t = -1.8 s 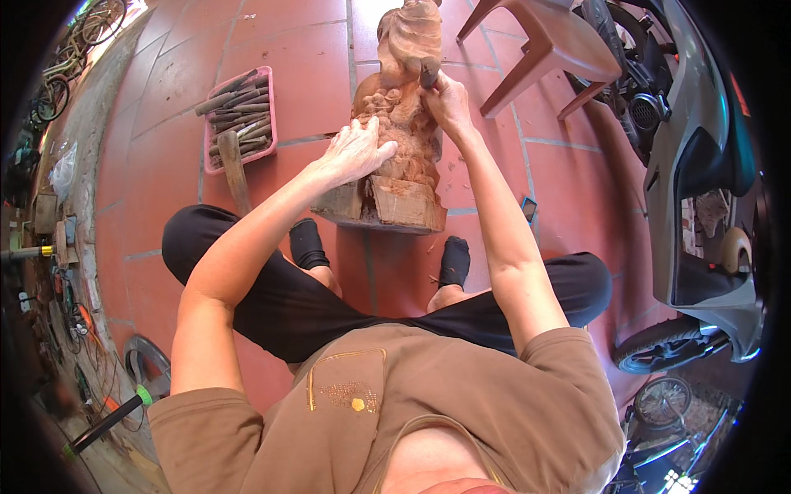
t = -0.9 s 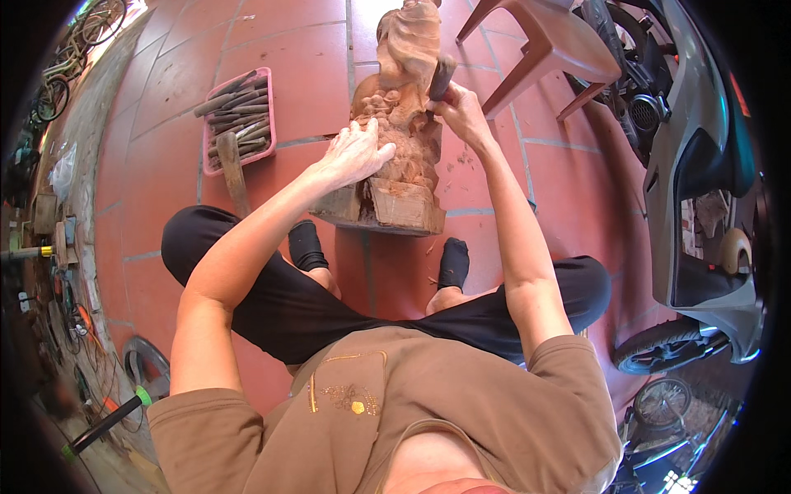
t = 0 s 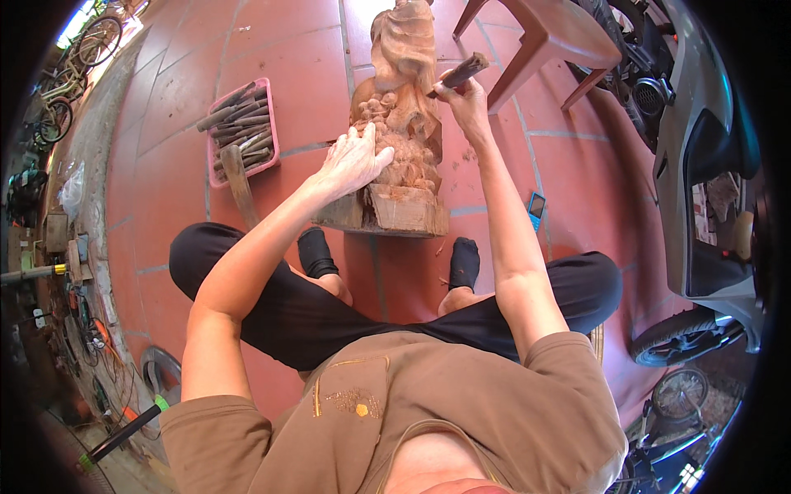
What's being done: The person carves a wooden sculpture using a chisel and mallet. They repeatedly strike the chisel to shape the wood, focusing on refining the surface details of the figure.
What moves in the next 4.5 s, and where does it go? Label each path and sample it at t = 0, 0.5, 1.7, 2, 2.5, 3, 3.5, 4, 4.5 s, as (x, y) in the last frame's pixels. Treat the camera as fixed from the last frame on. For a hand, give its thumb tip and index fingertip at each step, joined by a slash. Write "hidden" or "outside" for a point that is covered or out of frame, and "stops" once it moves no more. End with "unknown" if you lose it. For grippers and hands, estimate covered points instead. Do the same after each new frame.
wooden-handled carving chisel: (459, 75) (432, 64) (436, 85) (436, 74) (433, 86) (435, 84) (458, 101) (344, 90) (359, 100)
left hand: (388, 151)/(363, 125) (389, 152)/(364, 126) (390, 151)/(364, 125) (387, 151)/(362, 124) (388, 150)/(363, 124) (387, 151)/(362, 123) (405, 121)/(396, 100) (346, 64)/(346, 72) (378, 105)/(376, 105)
right hand: (436, 86)/(440, 77) (419, 76)/(422, 67) (424, 101)/(425, 92) (422, 91)/(422, 83) (424, 103)/(422, 98) (422, 103)/(423, 98) (441, 113)/(439, 106) (447, 108)/(445, 103) (416, 122)/(418, 107)

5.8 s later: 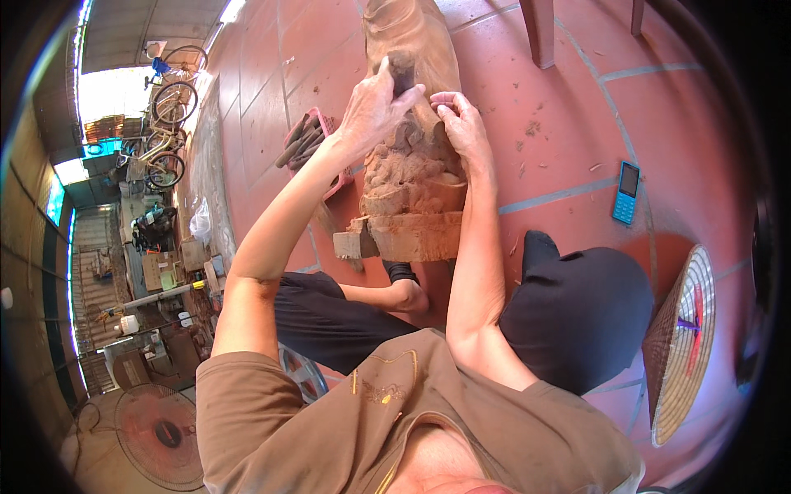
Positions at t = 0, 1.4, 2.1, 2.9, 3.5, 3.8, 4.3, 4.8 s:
wooden-handled carving chisel: (402, 77) (409, 57) (438, 95) (457, 77) (459, 77) (454, 81) (453, 78) (458, 74)
left hand: (422, 89)/(395, 72) (426, 65)/(405, 49) (372, 131)/(372, 124) (386, 183)/(381, 175) stops
right hand: (440, 107)/(434, 100) (442, 88)/(437, 74) (411, 99)/(418, 92) (433, 79)/(439, 81) stops

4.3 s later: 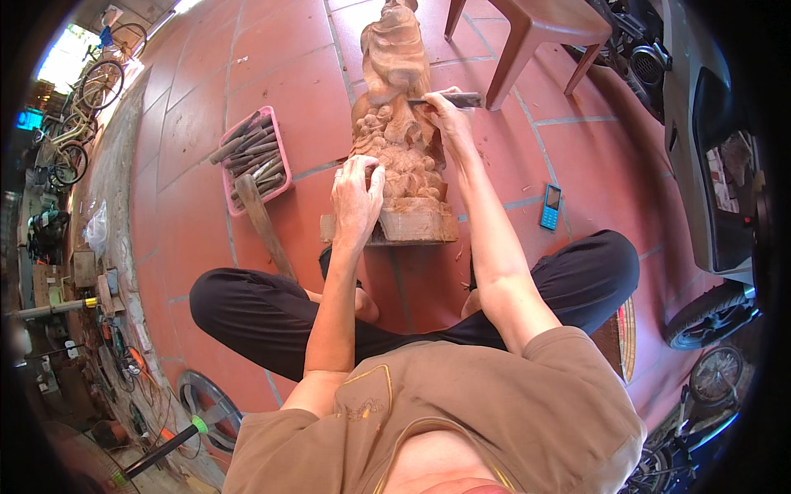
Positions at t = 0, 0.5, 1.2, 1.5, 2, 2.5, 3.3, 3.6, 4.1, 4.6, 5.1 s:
wooden-handled carving chisel: (447, 100) (452, 98) (455, 114) (464, 88) (445, 86) (450, 83) (456, 100) (459, 96) (444, 91) (451, 104) (444, 95)
right hand: (428, 96)/(434, 98) (430, 93)/(435, 96) (438, 105)/(441, 107) (443, 79)/(447, 80) (424, 87)/(429, 87) (430, 83)/(435, 82) (437, 103)/(440, 101) (444, 87)/(445, 88) (426, 85)/(426, 85) (434, 101)/(433, 101) (427, 92)/(428, 91)

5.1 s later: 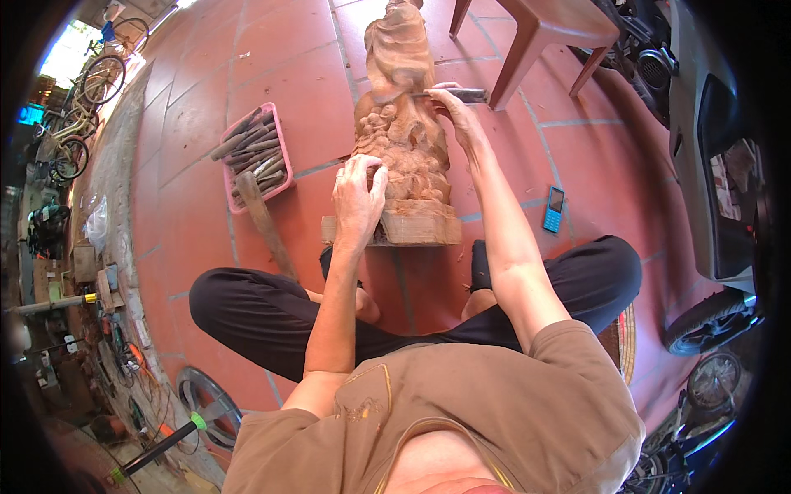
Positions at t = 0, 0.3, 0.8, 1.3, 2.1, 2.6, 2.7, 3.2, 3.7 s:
wooden-handled carving chisel: (451, 95) (462, 116) (458, 109) (455, 96) (454, 103) (459, 103) (453, 94) (461, 118) (457, 110)
right hand: (434, 91)/(435, 91) (443, 112)/(444, 111) (440, 105)/(440, 103) (439, 91)/(439, 91) (439, 96)/(438, 99) (440, 93)/(442, 95) (434, 87)/(436, 88) (441, 112)/(443, 111) (435, 108)/(437, 107)

